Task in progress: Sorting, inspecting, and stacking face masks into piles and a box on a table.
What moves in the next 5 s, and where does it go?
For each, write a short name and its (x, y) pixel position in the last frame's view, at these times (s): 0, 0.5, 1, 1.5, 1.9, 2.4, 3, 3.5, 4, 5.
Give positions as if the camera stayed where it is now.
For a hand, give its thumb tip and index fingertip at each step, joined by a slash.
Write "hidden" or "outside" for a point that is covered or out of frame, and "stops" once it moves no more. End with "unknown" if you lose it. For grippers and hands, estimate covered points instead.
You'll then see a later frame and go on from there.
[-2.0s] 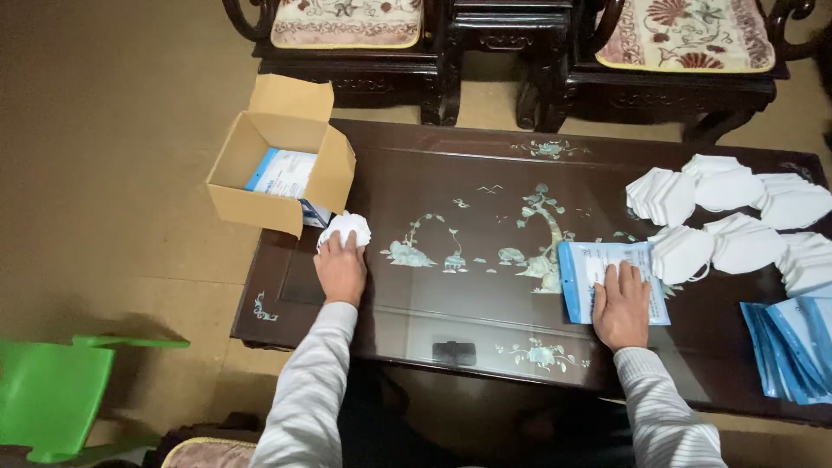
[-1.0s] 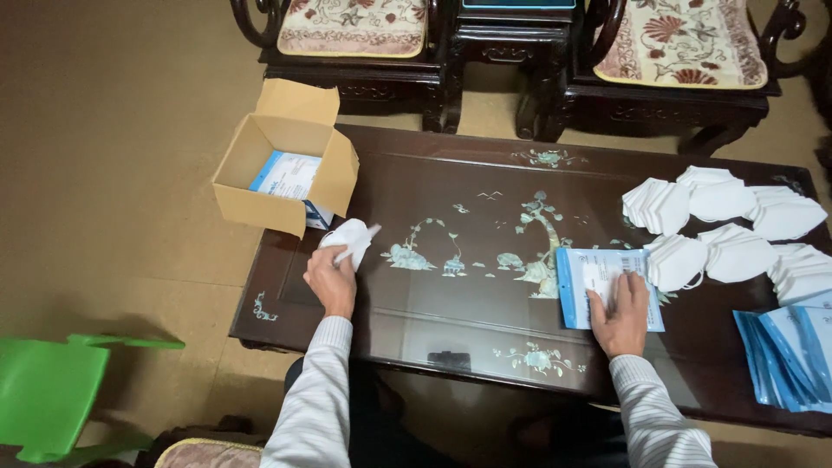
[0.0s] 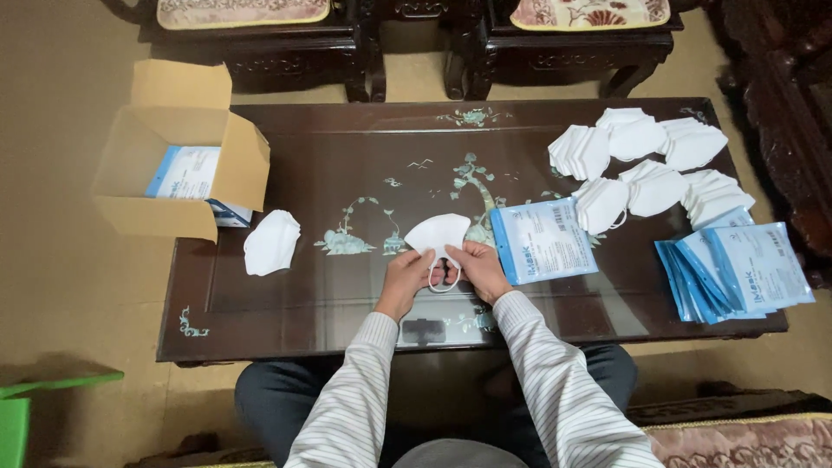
blue and white mask pouch: (543, 241) (543, 241) (543, 241) (542, 239) (523, 243) (483, 262) (482, 263) (485, 263) (484, 266) (543, 238)
white folded face mask: (438, 237) (437, 240) (433, 261) (434, 263) (454, 276) (449, 271) hidden hidden hidden hidden
left hand: (436, 249)/(433, 252) (432, 258)/(433, 253) (420, 244)/(426, 245) (434, 251)/(429, 252) (452, 262)/(448, 262) (447, 265)/(444, 268) (482, 256)/(454, 255) (475, 262)/(461, 262) (469, 264)/(449, 265) (348, 243)/(344, 239)
right hand: (442, 248)/(446, 258) (441, 258)/(441, 257) (448, 252)/(455, 244) (501, 253)/(522, 237) (495, 263)/(501, 261) (461, 278)/(465, 276) (482, 263)/(494, 235) (482, 264)/(493, 236) (474, 266)/(481, 239) (529, 235)/(542, 213)

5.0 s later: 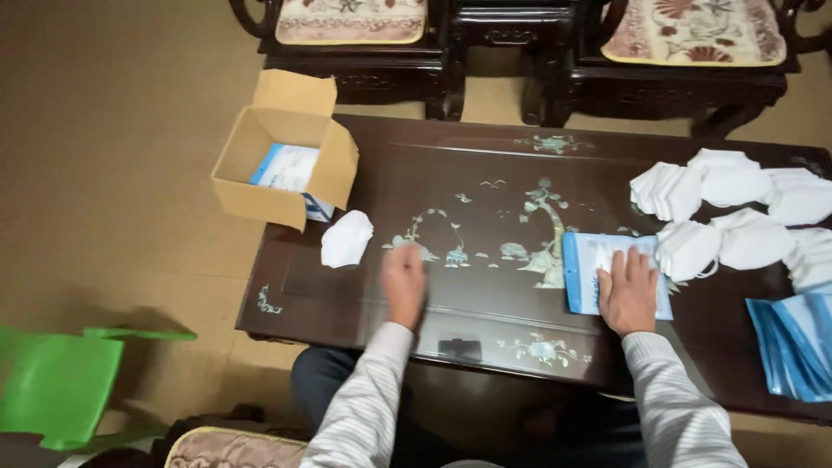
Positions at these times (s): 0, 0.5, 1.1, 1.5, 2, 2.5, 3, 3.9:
white folded face mask: (346, 241) (345, 235) (462, 257) (494, 262) (498, 261) (498, 261) (491, 290) (490, 282)
left hand: (415, 250)/(412, 246) (345, 253)/(320, 239) (450, 259)/(438, 254) (494, 267)/(486, 267) (491, 272)/(490, 274) (491, 276)/(492, 276) (484, 274)/(485, 265) (490, 273)/(485, 273)
right hand: (600, 271)/(617, 251) (593, 269)/(608, 252) (521, 252)/(525, 244) (500, 266)/(502, 272) (497, 273)/(499, 280) (500, 275)/(500, 281) (503, 280)/(506, 272) (575, 281)/(584, 278)

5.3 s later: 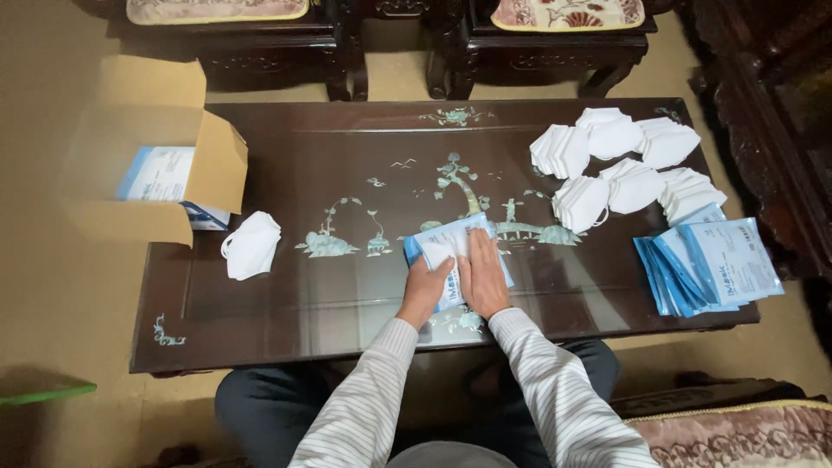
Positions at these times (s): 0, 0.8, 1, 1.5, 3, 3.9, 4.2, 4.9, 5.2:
blue and white mask pouch: (458, 261) (458, 258) (455, 260) (479, 249) (520, 242) stops
white folded face mask: (251, 247) (251, 247) (251, 247) (251, 247) (253, 236) (423, 235) (421, 235) (412, 258) (414, 258)
left hand: (459, 251)/(437, 248) (445, 257)/(433, 256) (445, 257)/(427, 256) (402, 258)/(392, 254) (249, 255)/(241, 254) (417, 250)/(412, 251) (417, 253)/(413, 252) (409, 249)/(407, 248) (413, 251)/(407, 249)
right hand: (460, 257)/(470, 231) (454, 261)/(460, 233) (452, 261)/(456, 235) (470, 250)/(478, 226) (506, 239)/(524, 217) (426, 249)/(426, 253) (425, 253)/(424, 254) (429, 252)/(434, 247) (484, 238)/(496, 225)

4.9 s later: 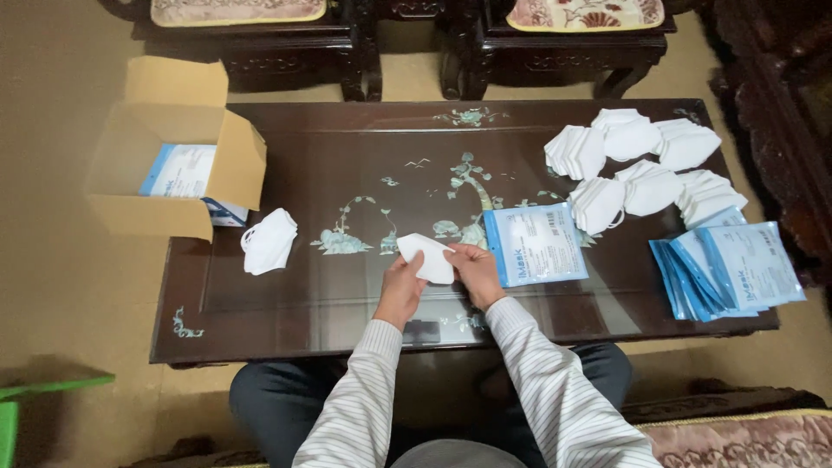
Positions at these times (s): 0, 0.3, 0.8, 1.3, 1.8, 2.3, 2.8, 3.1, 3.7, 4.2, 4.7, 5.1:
blue and white mask pouch: (536, 244) (534, 243) (535, 246) (483, 255) (475, 260) (475, 257) (476, 257) (475, 260) (533, 245) (542, 243) stops
white folded face mask: (426, 257) (429, 258) (434, 265) (442, 266) hidden hidden hidden hidden hidden hidden hidden hidden
left hand: (424, 248)/(422, 247) (428, 251)/(422, 248) (431, 255)/(430, 252) (442, 261)/(437, 260) (459, 239)/(452, 246) (473, 255)/(458, 253) (470, 253)/(460, 253) (460, 258)/(448, 261) (413, 257)/(406, 253) (317, 240)/(311, 236) (270, 253)/(243, 246) (272, 253)/(251, 251)
right hand: (443, 251)/(448, 247) (499, 239)/(511, 226) (504, 250)/(509, 250) (459, 269)/(463, 268) (476, 257)/(486, 230) (474, 259)/(482, 230) (473, 262)/(480, 233) (464, 262)/(473, 236) (526, 245)/(535, 224) (528, 241)/(542, 216) stops

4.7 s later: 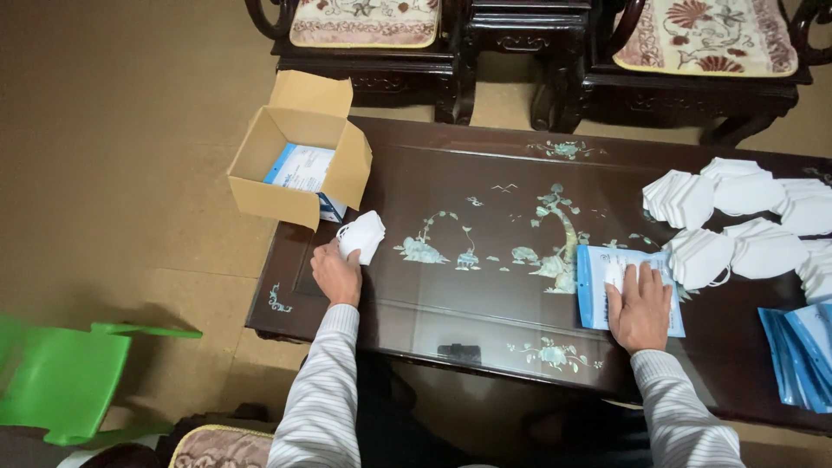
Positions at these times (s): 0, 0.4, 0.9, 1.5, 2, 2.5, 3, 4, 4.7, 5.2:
blue and white mask pouch: (629, 290) (629, 290) (629, 290) (629, 290) (629, 290) (629, 290) (627, 290) (555, 287) (538, 291) (538, 289)
white folded face mask: (360, 237) (362, 236) (436, 241) (506, 263) (508, 260) (506, 280) (504, 282) (514, 294) hidden hidden
left hand: (356, 252)/(335, 242) (358, 252)/(342, 248) (420, 253)/(413, 245) (505, 274)/(500, 275) (505, 279)/(502, 278) (464, 251)/(499, 264) (504, 275)/(498, 273) (510, 291)/(506, 290) (539, 287)/(524, 280) (532, 286)/(520, 284)
right hand: (609, 285)/(631, 265) (609, 286)/(632, 266) (608, 278)/(634, 262) (513, 274)/(515, 283) (515, 276)/(514, 279) (520, 276)/(523, 270) (594, 279)/(605, 270) (535, 299)/(539, 299) (534, 291)/(548, 265) (534, 293)/(546, 265)

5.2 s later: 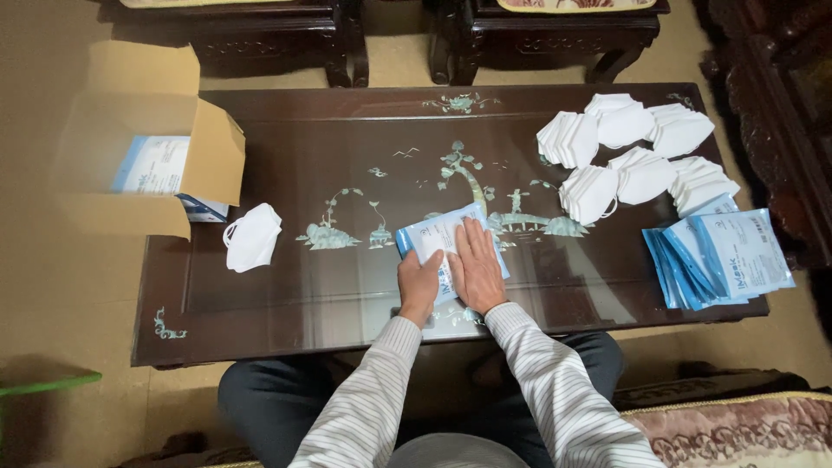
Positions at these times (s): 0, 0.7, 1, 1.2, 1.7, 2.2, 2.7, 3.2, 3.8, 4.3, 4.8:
blue and white mask pouch: (452, 252) (452, 258) (452, 256) (481, 248) (528, 235) stops
white folded face mask: (252, 238) (252, 238) (252, 238) (252, 238) (252, 238) (255, 231) (254, 230) (400, 236) (419, 230) (420, 229) (426, 262)
left hand: (446, 251)/(436, 250) (447, 248)/(441, 250) (411, 247)/(403, 249) (397, 254)/(387, 249) (352, 242)/(348, 240) (255, 252)/(229, 244) (253, 247)/(244, 243) (390, 244)/(386, 241) (415, 248)/(414, 248) (413, 247)/(414, 246) (412, 257)/(413, 252)
right hand: (450, 256)/(458, 226) (446, 258)/(451, 229) (440, 257)/(449, 229) (468, 247)/(480, 222) (518, 233)/(529, 208) (518, 232)/(529, 211) (516, 232)/(527, 211) (509, 235)/(535, 211) (434, 234)/(438, 247) (427, 244)/(431, 253) (440, 245)/(437, 239)

